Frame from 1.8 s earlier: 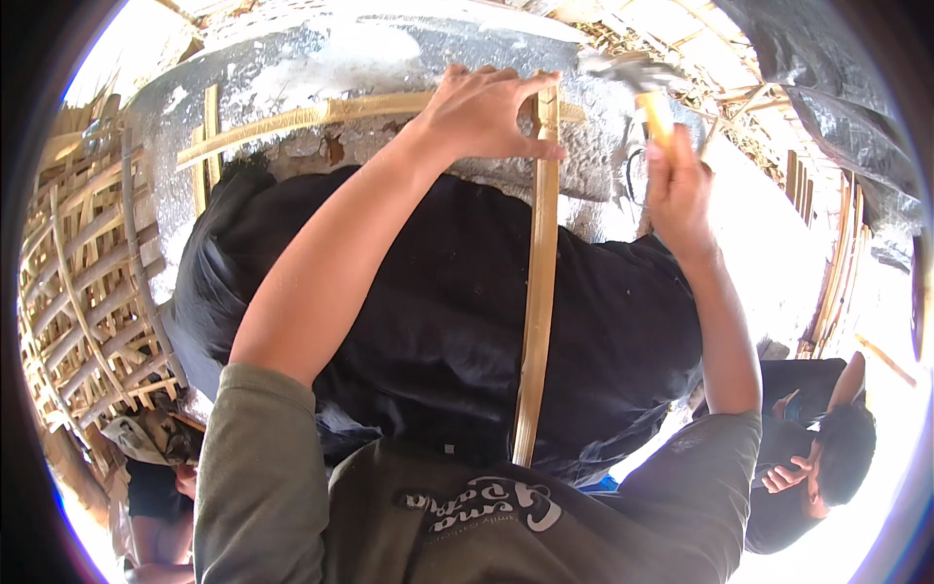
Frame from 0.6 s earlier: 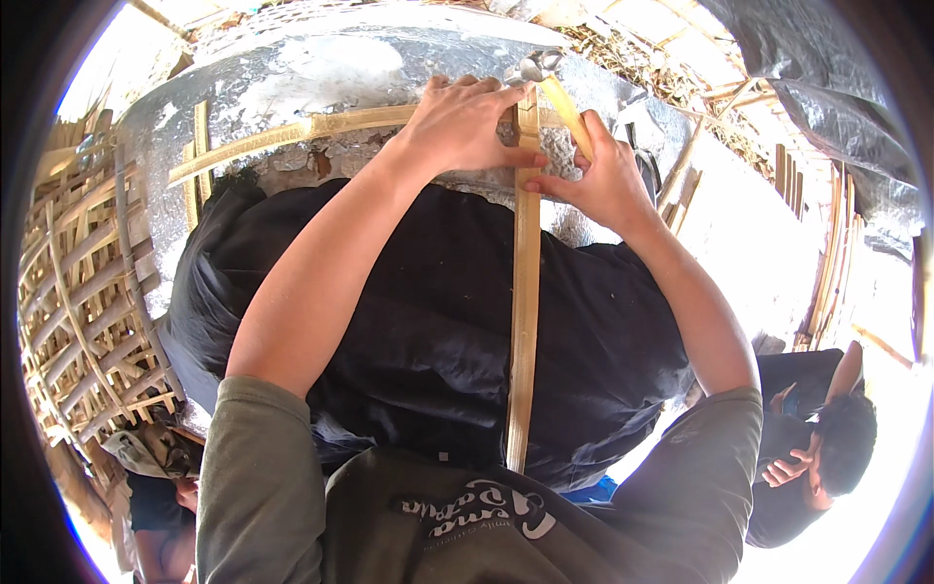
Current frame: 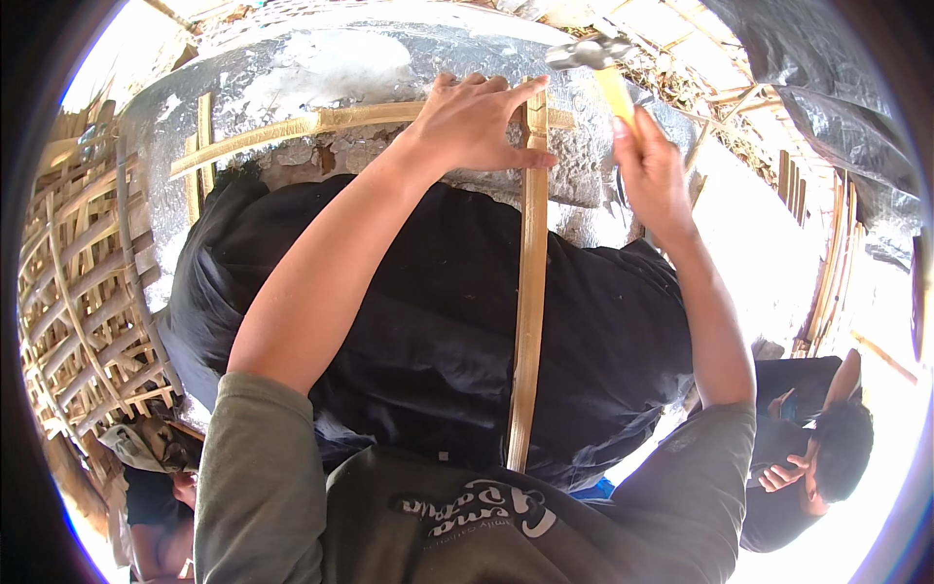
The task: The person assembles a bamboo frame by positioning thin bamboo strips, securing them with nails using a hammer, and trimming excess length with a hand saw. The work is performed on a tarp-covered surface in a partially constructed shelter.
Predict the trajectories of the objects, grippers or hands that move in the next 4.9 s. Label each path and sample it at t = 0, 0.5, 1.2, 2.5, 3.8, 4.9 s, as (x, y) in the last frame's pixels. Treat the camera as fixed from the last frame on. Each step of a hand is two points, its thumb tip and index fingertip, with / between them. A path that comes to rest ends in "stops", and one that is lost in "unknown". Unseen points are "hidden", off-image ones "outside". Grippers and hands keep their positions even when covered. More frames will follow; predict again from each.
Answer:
hammer with wooden handle: (617, 98) (623, 131) (629, 128) (667, 120) (621, 122) (614, 122)
right hand: (602, 131)/(617, 134) (628, 152)/(636, 145) (617, 152)/(626, 142) (630, 143)/(643, 141) (626, 157)/(631, 153) (620, 155)/(631, 158)

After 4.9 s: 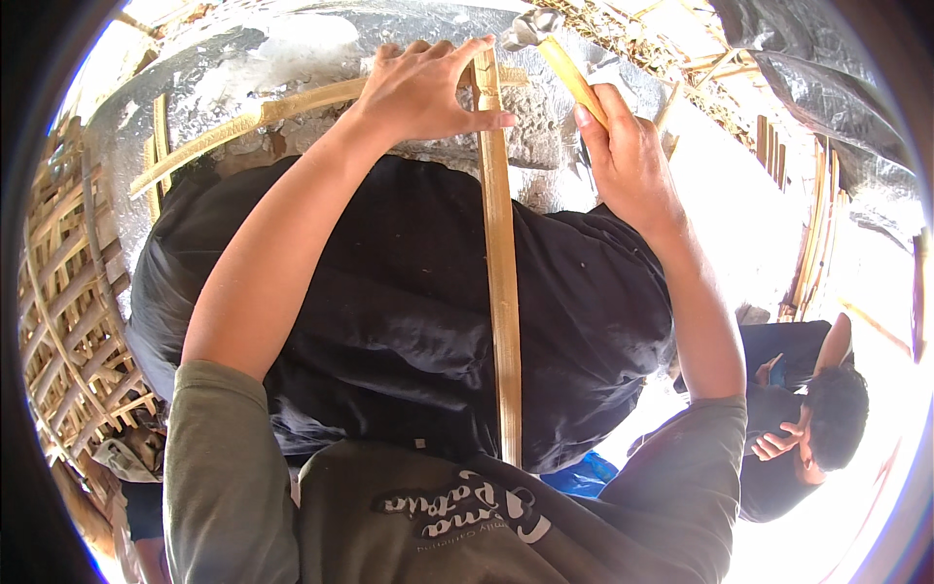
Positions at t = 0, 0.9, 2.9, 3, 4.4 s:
hammer with wooden handle: (571, 77) (600, 70) (557, 92) (555, 87) (547, 85)
right hand: (579, 111)/(592, 114) (586, 108)/(591, 101) (577, 123)/(586, 119) (579, 120)/(588, 117) (565, 114)/(573, 114)

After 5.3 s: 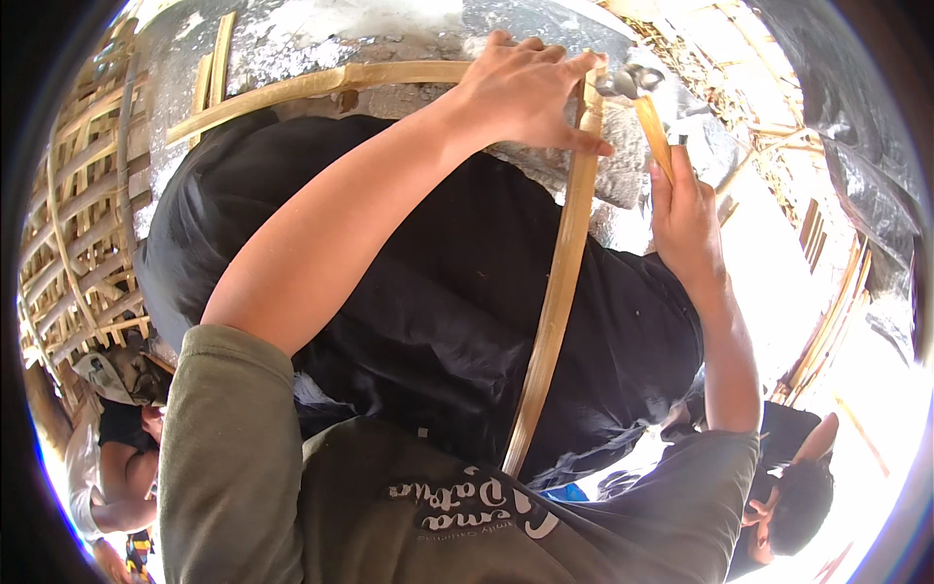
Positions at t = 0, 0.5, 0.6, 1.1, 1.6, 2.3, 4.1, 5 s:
hammer with wooden handle: (652, 130) (665, 130) (699, 134) (697, 138) (725, 136) (722, 123) (698, 129) (650, 125)
right hand: (668, 167)/(672, 164) (672, 163)/(677, 166) (678, 166)/(684, 170) (688, 170)/(693, 171) (695, 168)/(696, 177) (685, 158)/(687, 170) (671, 165)/(675, 171) (662, 157)/(669, 166)

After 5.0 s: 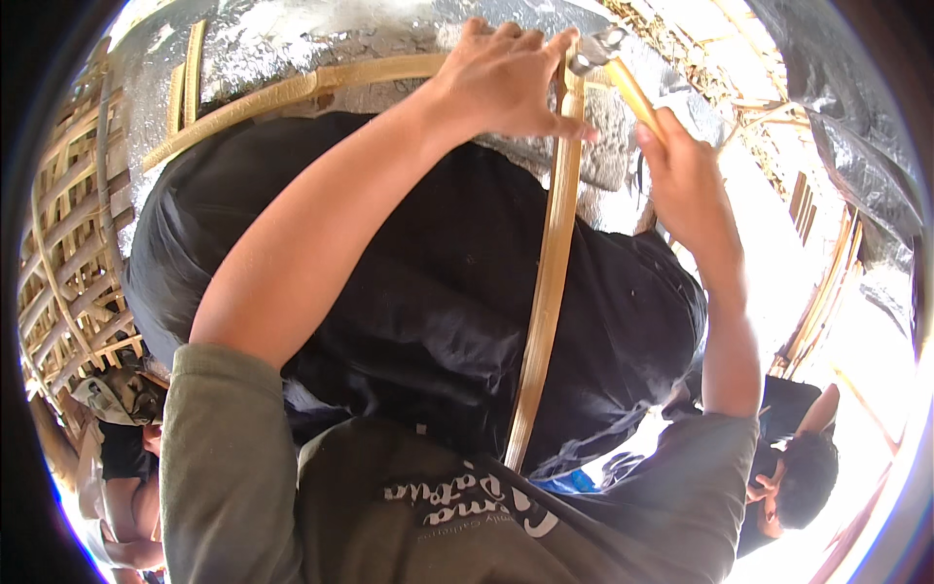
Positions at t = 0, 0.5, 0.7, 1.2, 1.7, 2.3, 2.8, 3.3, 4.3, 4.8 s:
hammer with wooden handle: (633, 96) (698, 83) (635, 103) (677, 88) (715, 102) (659, 110) (602, 102) (592, 101) (601, 108) (703, 132)
long straight bamboo strip: (556, 248) (558, 247) (559, 255) (558, 249) (553, 260) (548, 261) (548, 261) (542, 267) (554, 274) (551, 246)
left hand: (589, 138)/(569, 30) (587, 136)/(569, 30) (591, 140)/(572, 33) (590, 136)/(567, 30) (584, 132)/(564, 28) (469, 52)/(426, 13) (448, 24)/(401, 52) (426, 29)/(399, 45) (422, 30)/(395, 36) (451, 15)/(403, 35)
right hand: (648, 128)/(656, 137) (681, 122)/(687, 133) (644, 135)/(653, 142) (657, 131)/(665, 128) (685, 120)/(683, 132) (586, 137)/(657, 136) (541, 169)/(615, 135) (545, 163)/(611, 133) (551, 158)/(614, 139) (671, 116)/(671, 146)

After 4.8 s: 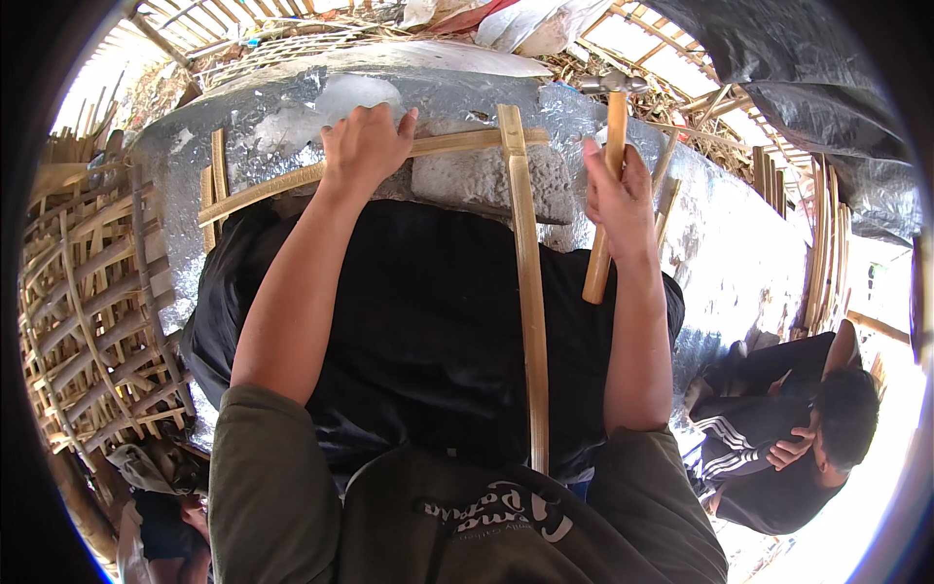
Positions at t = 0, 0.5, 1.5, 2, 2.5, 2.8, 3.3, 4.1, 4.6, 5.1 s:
hammer with wooden handle: (614, 146) (614, 164) (598, 152) (577, 124) (552, 149) (558, 143) stops
left hand: (412, 114)/(381, 136) (416, 112)/(388, 139) (428, 116)/(391, 140) (449, 132)/(390, 148) (452, 132)/(392, 147) (450, 134)/(396, 144) (447, 127)/(399, 139) (409, 82)/(387, 80) (419, 84)/(380, 32) (429, 89)/(393, 42)
right hand: (583, 144)/(597, 167) (622, 136)/(606, 156) (579, 142)/(584, 161) (578, 149)/(579, 159) (564, 171)/(572, 180) stops

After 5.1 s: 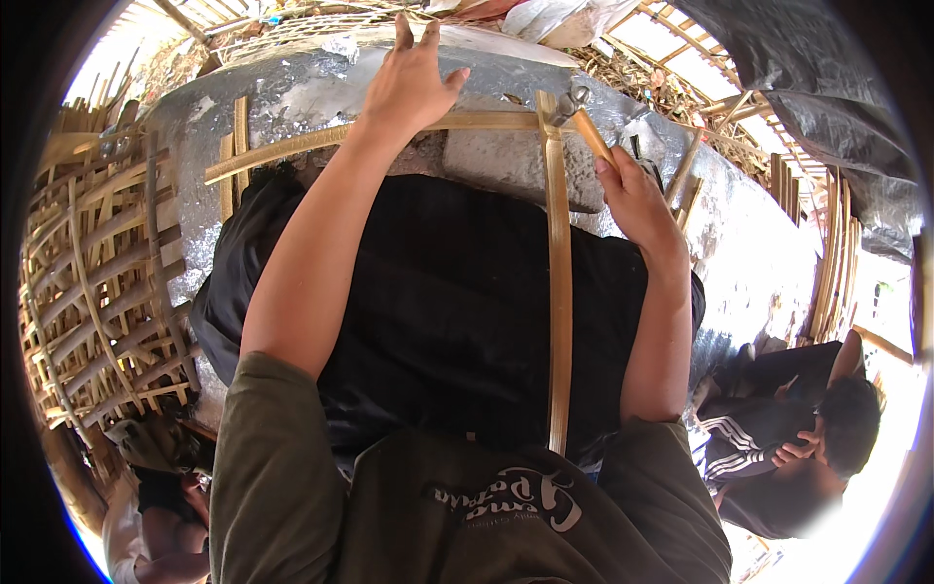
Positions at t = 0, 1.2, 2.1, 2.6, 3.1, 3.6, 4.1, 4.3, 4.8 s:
hammer with wooden handle: (593, 139) (577, 138) (574, 131) (570, 126) (569, 122) (568, 128) (573, 129) (580, 134) (588, 136)
left hand: (466, 69)/(431, 20) (448, 74)/(427, 30) (491, 50)/(486, 17) (629, 208)/(656, 208) (568, 120)/(591, 116) (330, 43)/(322, 7) (334, 83)/(320, 63) (366, 103)/(355, 87) (176, 166)/(183, 152)
right hand: (599, 159)/(605, 167) (582, 160)/(591, 164) (583, 159)/(591, 154) (573, 154)/(582, 145) (582, 162)/(589, 149) (572, 160)/(584, 145) (569, 158)/(587, 142) (571, 160)/(591, 146) (578, 164)/(600, 151)

